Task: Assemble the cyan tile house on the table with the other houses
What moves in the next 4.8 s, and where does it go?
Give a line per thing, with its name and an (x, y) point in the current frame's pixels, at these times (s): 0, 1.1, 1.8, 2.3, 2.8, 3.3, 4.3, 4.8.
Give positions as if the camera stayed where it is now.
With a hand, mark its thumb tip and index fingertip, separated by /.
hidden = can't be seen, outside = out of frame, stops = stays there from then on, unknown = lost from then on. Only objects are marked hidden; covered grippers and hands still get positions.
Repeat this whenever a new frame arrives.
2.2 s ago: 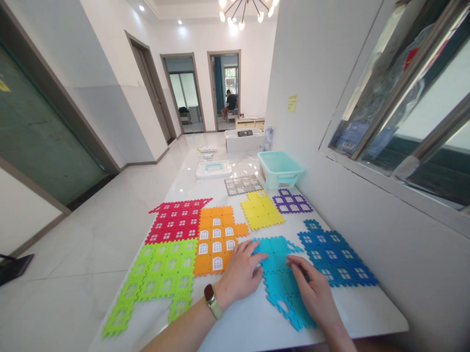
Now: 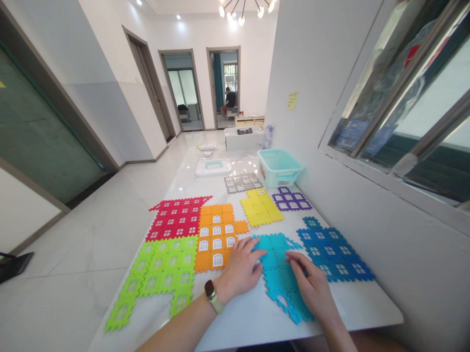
left hand: (262, 266)/(269, 254) (259, 210)/(251, 195) (261, 218)/(256, 198) (251, 194)/(244, 189) (248, 196)/(244, 191) (285, 212)/(283, 204) (291, 222)/(291, 214) (291, 221)/(292, 216)
right hand: (292, 261)/(286, 255) (286, 263)/(278, 257) (287, 262)/(278, 258) (287, 262)/(278, 258) (287, 262)/(279, 258) (288, 262)/(279, 257) (317, 261)/(328, 247) (314, 263)/(324, 246)

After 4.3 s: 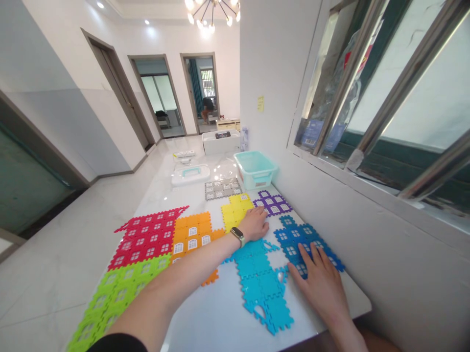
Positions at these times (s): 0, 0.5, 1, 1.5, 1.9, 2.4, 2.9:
yellow tile house: (238, 210) (238, 210) (238, 210) (241, 214) (243, 217) stops
left hand: (269, 223)/(269, 216) (269, 223)/(270, 218) (270, 223)/(270, 218) (230, 197)/(227, 196) (232, 201)/(228, 198) stops

